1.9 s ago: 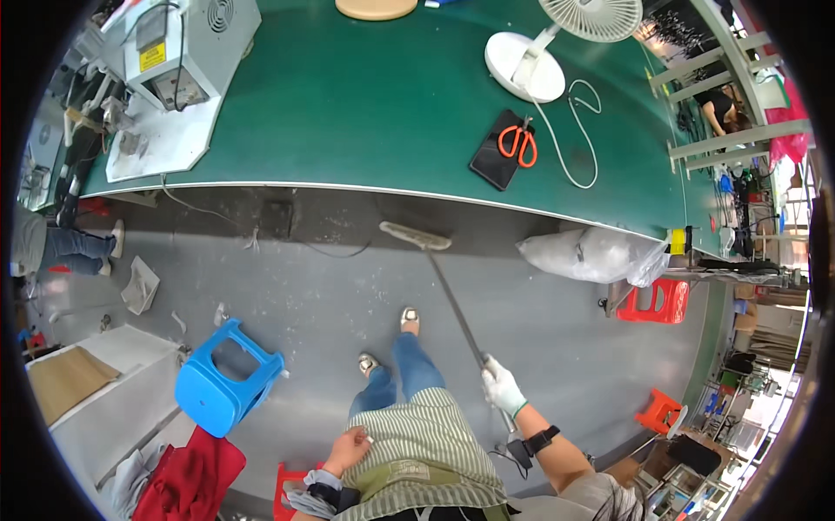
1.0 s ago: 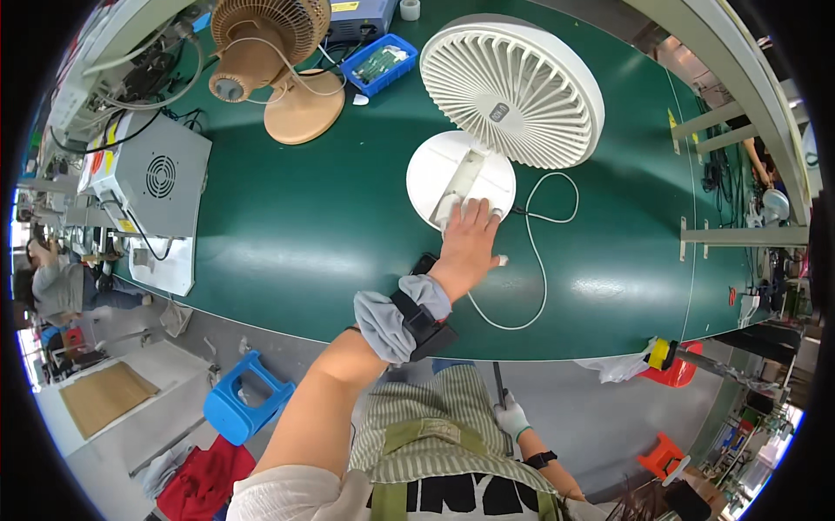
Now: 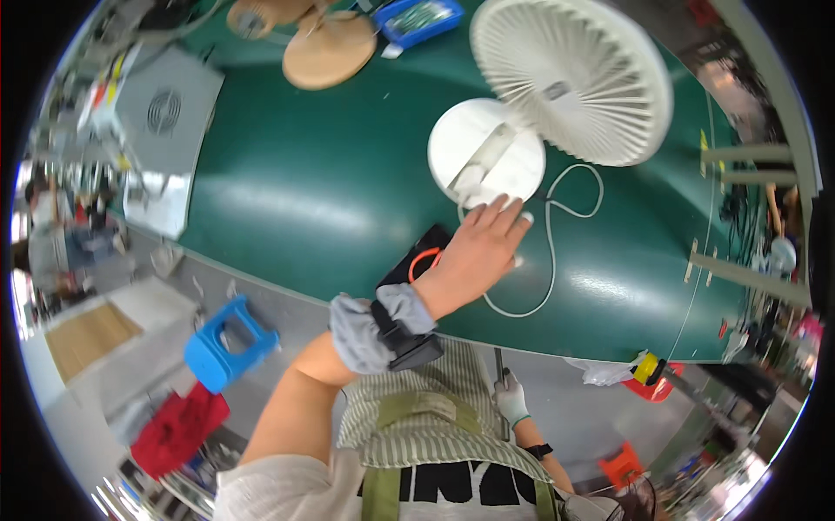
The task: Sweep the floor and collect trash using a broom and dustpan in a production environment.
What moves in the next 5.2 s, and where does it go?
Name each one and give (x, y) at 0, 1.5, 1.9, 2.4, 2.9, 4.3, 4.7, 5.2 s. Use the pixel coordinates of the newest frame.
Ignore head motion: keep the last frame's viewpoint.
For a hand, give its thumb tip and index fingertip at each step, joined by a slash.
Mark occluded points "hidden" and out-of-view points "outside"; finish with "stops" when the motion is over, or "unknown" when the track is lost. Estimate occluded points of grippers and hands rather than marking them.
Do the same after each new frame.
broom with metal handle: (498, 365) (434, 240) (381, 300) (258, 289) (259, 329) (404, 334) (427, 334) (495, 207)
left hand: (512, 258)/(522, 219) (368, 404)/(352, 388) (372, 343)/(360, 323) (305, 287)/(320, 276) (175, 235)/(177, 257) (364, 390)/(364, 376) (353, 382)/(353, 369) (338, 389)/(336, 383)
right hand: (498, 380)/(503, 369) (442, 291)/(453, 277) (405, 364)/(410, 362) (295, 315)/(295, 284) (262, 321)/(262, 270) (441, 399)/(453, 391) (460, 433)/(460, 428) (493, 240)/(495, 234)

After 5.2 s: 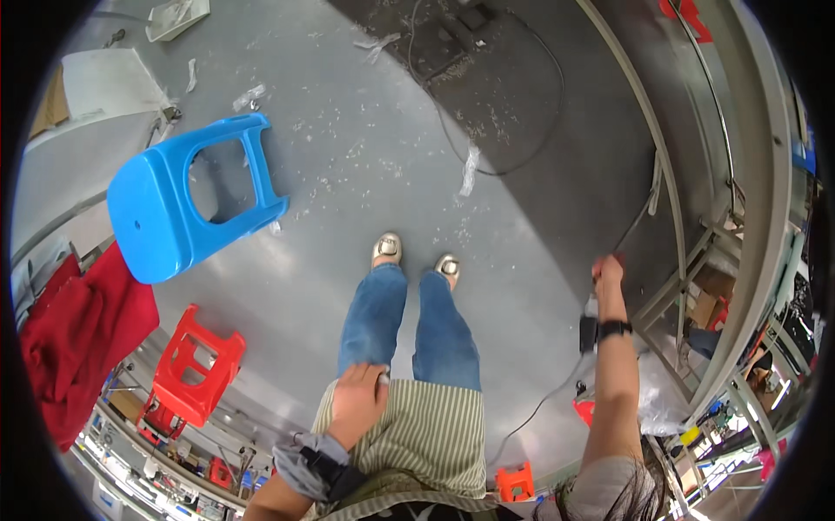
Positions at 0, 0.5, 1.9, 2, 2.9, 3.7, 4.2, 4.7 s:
broom with metal handle: (633, 227) (594, 89) (532, 39) (566, 81) (517, 93) (519, 302) outside outside
left hand: (382, 385)/(382, 373) (385, 378)/(383, 369) (339, 370)/(306, 328) (344, 365)/(313, 321) (352, 346)/(323, 311) (367, 322)/(332, 296) (357, 347)/(327, 320) (354, 329)/(314, 297)
right hand: (610, 255)/(612, 248) (583, 171)/(595, 153) (549, 142)/(556, 111) (582, 201)/(589, 173) (512, 190)/(524, 163) (634, 501)/(633, 462) (538, 36)/(532, 42) outside

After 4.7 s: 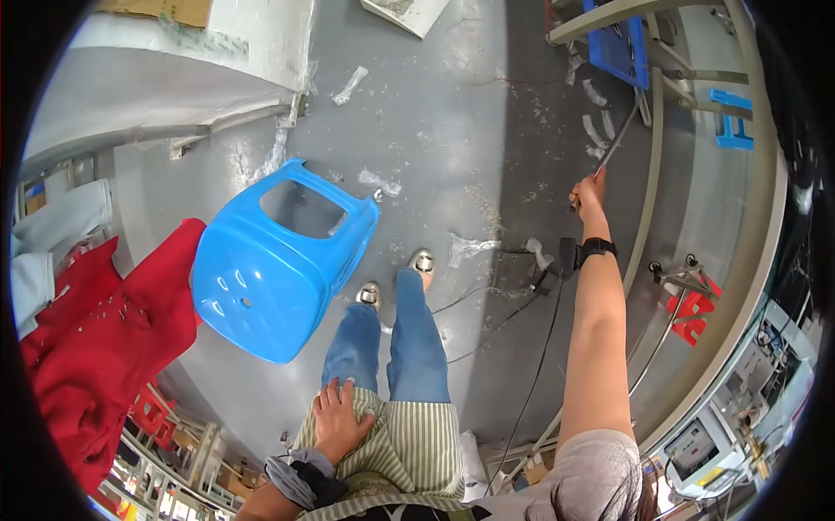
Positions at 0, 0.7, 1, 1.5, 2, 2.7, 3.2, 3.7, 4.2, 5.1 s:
broom with metal handle: (618, 137) (523, 260) (580, 246) (501, 292) (586, 231) (518, 307) (457, 328) (503, 351) (424, 422) (479, 479)
grey machine cable: (489, 289) (489, 289) (489, 289) (489, 289) (489, 289) (489, 289) (489, 289) (489, 289) (489, 289) outside
left hand: (369, 417)/(348, 383) (381, 408)/(360, 373) (363, 403)/(340, 375) (357, 400)/(337, 372) (320, 373)/(302, 339) (243, 364)/(238, 340) (242, 328)/(243, 302) (365, 328)/(378, 299) (538, 396)/(551, 358) outside
right hand: (588, 179)/(602, 170) (509, 382)/(523, 359) (563, 360)/(575, 337) (472, 392)/(488, 371) (558, 278)/(562, 266) (477, 383)/(488, 364) (425, 410)/(435, 384) (459, 406)/(467, 391) (394, 491)/(404, 475) (429, 497)/(435, 493)

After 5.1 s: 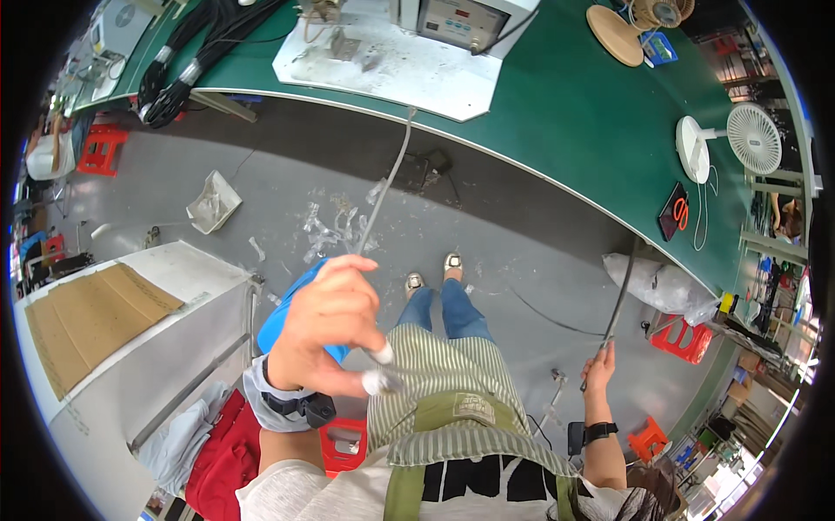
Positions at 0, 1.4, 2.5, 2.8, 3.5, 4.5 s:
broom with metal handle: (622, 289) (622, 330) (516, 311) (493, 355) (531, 371) (552, 272)
grey machine cable: (385, 369) (310, 220) (452, 181) (435, 236) (457, 194) (696, 230)
left hand: (390, 371)/(371, 352) (244, 191)/(255, 214) (436, 190)/(446, 177) (457, 241)/(451, 218) (557, 290)/(541, 295) (771, 279)/(772, 268)
right hand: (603, 350)/(610, 341) (582, 396)/(593, 385) (565, 393)/(567, 374) (538, 413)/(530, 400) (557, 440)/(548, 425) (503, 289)/(515, 284)

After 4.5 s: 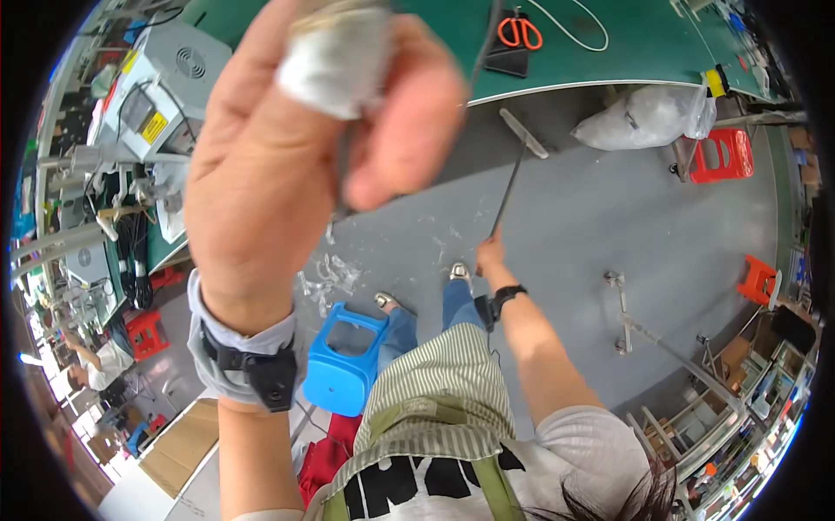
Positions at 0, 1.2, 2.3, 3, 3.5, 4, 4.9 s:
broom with metal handle: (509, 190) (436, 268) (342, 299) (368, 294) (360, 245) (426, 311) hidden
grey machine cable: (478, 65) (425, 452) (377, 445) (389, 436) (398, 394) (375, 305) (348, 284)
left hand: (264, 129)/(365, 26) (344, 476)/(362, 471) (321, 472)/(322, 463) (314, 477)/(321, 470) (317, 453)/(330, 440) (310, 417)/(322, 401) (295, 378)/(300, 361)
right hand: (474, 241)/(486, 226) (492, 298)/(488, 280) (385, 318)/(384, 304) (411, 303)/(408, 292) (395, 266)/(393, 260) (268, 295)/(267, 293) (277, 276)/(276, 275)

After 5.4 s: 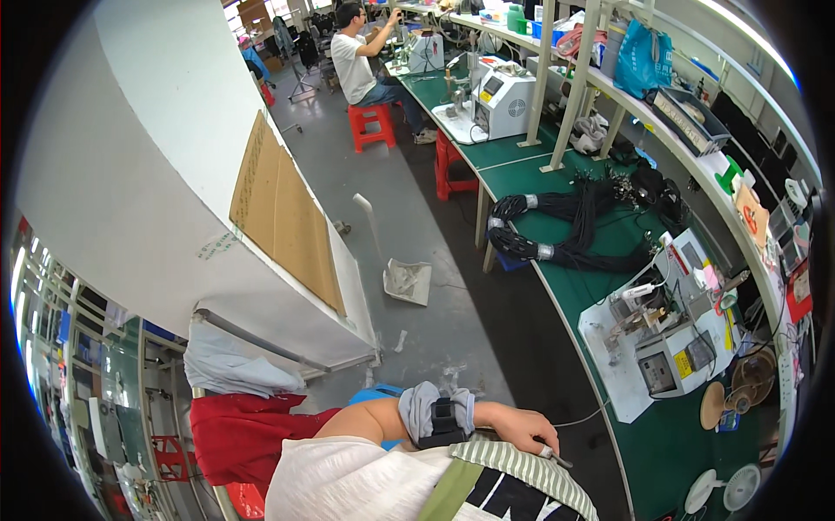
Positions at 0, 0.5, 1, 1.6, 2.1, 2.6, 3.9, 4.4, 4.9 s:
broom with metal handle: hidden hidden (525, 504) (555, 430) (511, 396) (475, 403) (348, 300) (366, 264) (370, 241)
grey machine cable: (564, 461) (559, 472) (545, 444) (548, 383) (548, 383) (548, 383) hidden hidden hidden
metal wrench: hidden hidden (726, 309) (726, 309) (711, 316) (740, 333) (435, 107) (399, 87) hidden
left hand: (544, 455)/(554, 456) (543, 464)/(553, 466) (541, 439)/(558, 438) (550, 475)/(590, 465) (501, 386)/(500, 389) (433, 364)/(443, 383) (311, 320)/(302, 314) (277, 279)/(294, 277) (307, 247)/(318, 256)
right hand: (559, 401)/(555, 397) (557, 429)/(555, 426) (530, 513)/(529, 517) (571, 477)/(565, 481) (711, 334)/(713, 330) (749, 350)/(748, 357) (437, 109)/(435, 112) (400, 92)/(396, 95) (386, 95)/(384, 102)

